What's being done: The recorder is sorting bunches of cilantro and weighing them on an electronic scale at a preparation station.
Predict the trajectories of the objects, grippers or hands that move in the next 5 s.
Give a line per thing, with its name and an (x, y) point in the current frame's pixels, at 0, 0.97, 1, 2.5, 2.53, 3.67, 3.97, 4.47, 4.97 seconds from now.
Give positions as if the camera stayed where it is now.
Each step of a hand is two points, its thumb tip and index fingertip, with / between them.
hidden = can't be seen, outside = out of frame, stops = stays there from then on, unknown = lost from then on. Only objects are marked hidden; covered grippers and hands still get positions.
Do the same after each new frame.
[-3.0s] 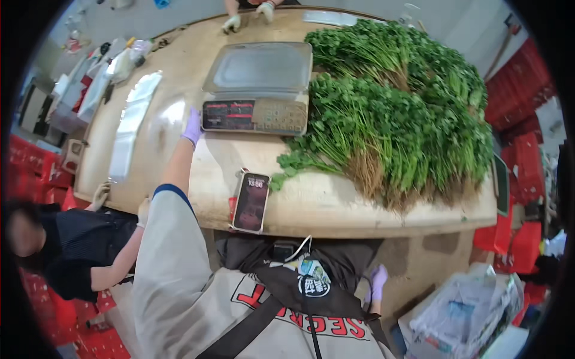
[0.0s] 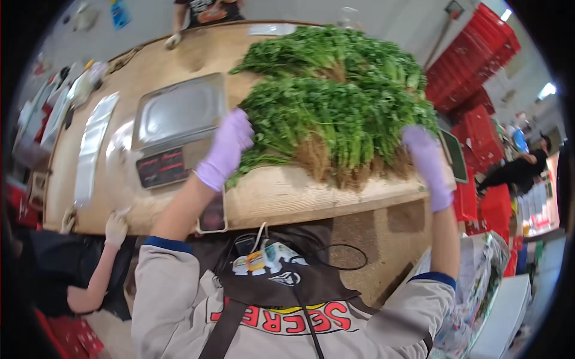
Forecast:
cilantro bunch: hidden hidden hidden (265, 122) (264, 122) (294, 119) (287, 116) (287, 121) (271, 122)
left hand: (242, 122)/(245, 124) (229, 265)/(221, 268) (225, 270)/(217, 273) (281, 136)/(277, 133) (282, 136)/(278, 132) (313, 140)/(303, 140) (311, 142)/(301, 138) (305, 143)/(299, 140) (283, 136)/(283, 130)
right hand: (408, 142)/(406, 139) (290, 256)/(297, 255) (290, 258)/(297, 256) (283, 164)/(293, 156) (287, 160)/(293, 157) (242, 113)/(237, 127) (238, 115)/(230, 130) (234, 121)/(230, 128) (286, 134)/(292, 128)

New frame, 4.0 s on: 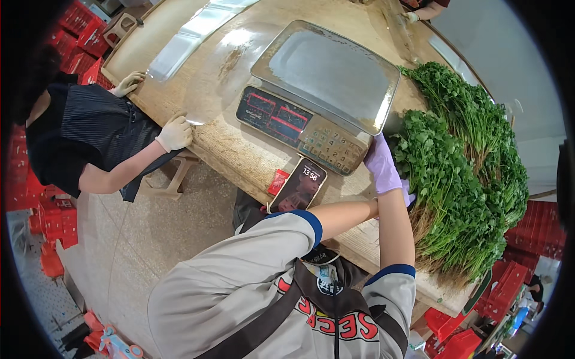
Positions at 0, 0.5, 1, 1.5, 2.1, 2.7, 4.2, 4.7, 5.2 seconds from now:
cilantro bunch: (415, 157) (411, 160) (404, 160) (395, 154) (398, 160) (397, 157) (394, 164) stops
left hand: (413, 199)/(409, 186) (409, 195)/(406, 185) (403, 183)/(407, 176) (404, 185)/(404, 177) (403, 190)/(405, 178) (386, 191)/(388, 186) (398, 193)/(399, 186) stops
right hand: (380, 122)/(361, 126) (371, 122)/(361, 123) (410, 192)/(419, 190) (405, 193)/(411, 200) (408, 197)/(404, 197) (378, 130)/(368, 131) (400, 193)/(398, 198) stops

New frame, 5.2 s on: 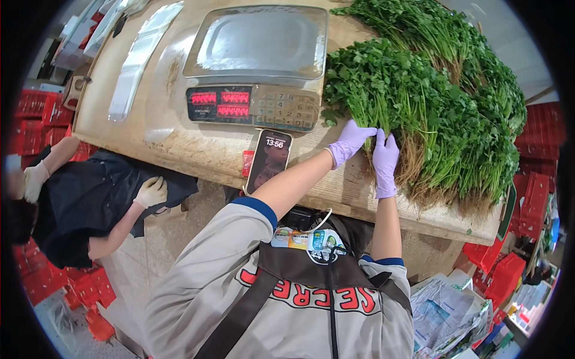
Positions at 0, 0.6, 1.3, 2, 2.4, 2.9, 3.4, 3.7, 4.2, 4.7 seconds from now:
cilantro bunch: (361, 103) (363, 102) (365, 102) (360, 97) (365, 94) (364, 94) (363, 95) (370, 52) outside outside
left hand: (375, 130)/(373, 123) (376, 130)/(374, 122) (376, 129)/(374, 124) (371, 120)/(371, 123) (375, 132)/(373, 129) (377, 131)/(372, 132) (379, 130)/(376, 134) (386, 73)/(384, 80) (228, 2)/(222, 6) (187, 13)/(184, 8)
right hand: (381, 130)/(382, 134) (382, 129)/(383, 131) (382, 130)/(384, 132) (380, 129)/(386, 129) (374, 132)/(399, 121) (376, 131)/(404, 120) (378, 129)/(403, 120) (400, 125)/(411, 120) (424, 125)/(416, 127) (418, 121)/(412, 123)

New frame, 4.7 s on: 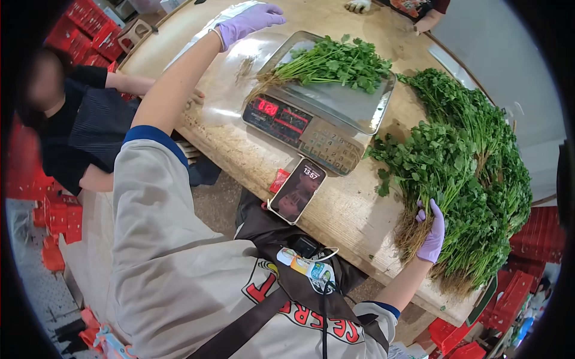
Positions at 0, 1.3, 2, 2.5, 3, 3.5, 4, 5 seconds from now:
cilantro bunch: hidden (405, 161) (393, 151) (343, 42) (321, 70) (272, 46) (181, 47) (181, 47)
cilantro bunch: hidden hidden hidden hidden hidden hidden (419, 189) (408, 150)
left hand: (285, 23)/(282, 17) (408, 189)/(410, 190) (404, 181)/(400, 185) (299, 64)/(310, 47) (294, 71)/(293, 42) (235, 58)/(233, 47) (391, 214)/(394, 210) (400, 171)/(405, 156)
right hand: (434, 199)/(428, 199) (410, 197)/(406, 200) (414, 192)/(420, 184) (434, 191)/(433, 191) (427, 200)/(434, 191) (423, 202)/(423, 205) (414, 219)/(422, 226) (428, 198)/(425, 194)

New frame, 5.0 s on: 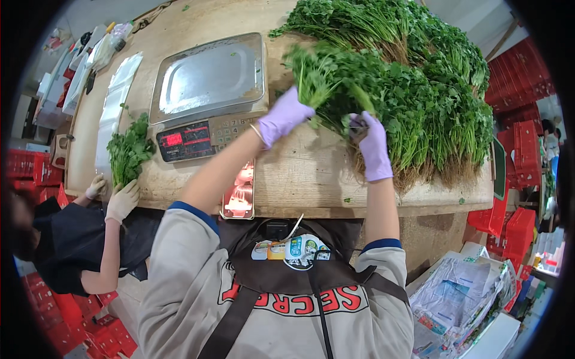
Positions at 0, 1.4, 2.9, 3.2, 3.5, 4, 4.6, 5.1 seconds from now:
cilantro bunch: (313, 85) (207, 19) hidden hidden hidden hidden hidden hidden
cilantro bunch: (359, 94) (333, 105) (189, 69) (189, 69) (189, 69) (252, 49) (211, 27) (211, 27)
cilantro bunch: hidden hidden hidden (184, 41) (296, 52) (371, 123) (310, 78) (305, 117)
left hand: (317, 109)/(315, 93) (179, 22)/(178, 10) (186, 61)/(184, 51) (152, 33)/(149, 21) (258, 84)/(263, 54) (253, 86)/(252, 56) (281, 85)/(314, 105) (313, 123)/(319, 126)
right hand: (367, 114)/(362, 112) (353, 127)/(351, 130) (246, 105)/(257, 101) (246, 97)/(248, 100) (263, 43)/(253, 46) (353, 109)/(346, 104) (290, 121)/(308, 127) (347, 198)/(365, 190)

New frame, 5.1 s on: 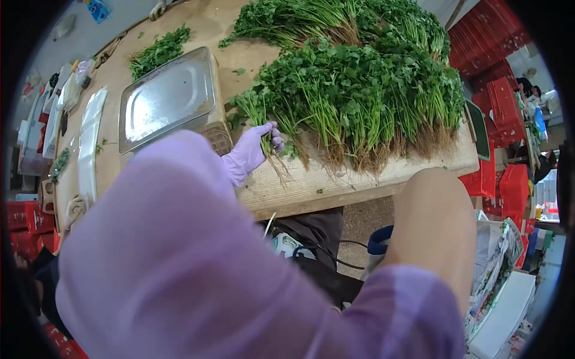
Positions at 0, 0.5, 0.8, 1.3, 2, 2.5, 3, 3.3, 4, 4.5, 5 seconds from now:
cilantro bunch: (259, 118) (262, 114) (276, 99) (276, 109) (273, 106) (267, 94) (215, 67) (159, 92) (165, 89) (172, 80) (165, 101)
small bunch of cilantro sprigs: hidden hidden hidden hidden (314, 107) (298, 110) (281, 85) (313, 96) (272, 97) hidden hidden
left hand: (268, 123)/(275, 124) (290, 129)/(284, 131) (289, 126)/(278, 119) (296, 124)/(292, 130) (290, 121)/(295, 123) (286, 122)/(283, 119) (215, 92)/(217, 81) (143, 125)/(139, 102) (152, 127)/(145, 118) (152, 115)/(152, 101) (128, 128)/(123, 105)
right hand: (272, 185)/(296, 174) (327, 139)/(341, 142) (340, 116)/(346, 114) (318, 135)/(320, 131) (318, 124)/(330, 116) (289, 140)/(289, 131) (298, 107)/(299, 110) (330, 117)/(332, 107) (278, 118)/(272, 119) (239, 140)/(239, 131) (313, 146)/(310, 143)

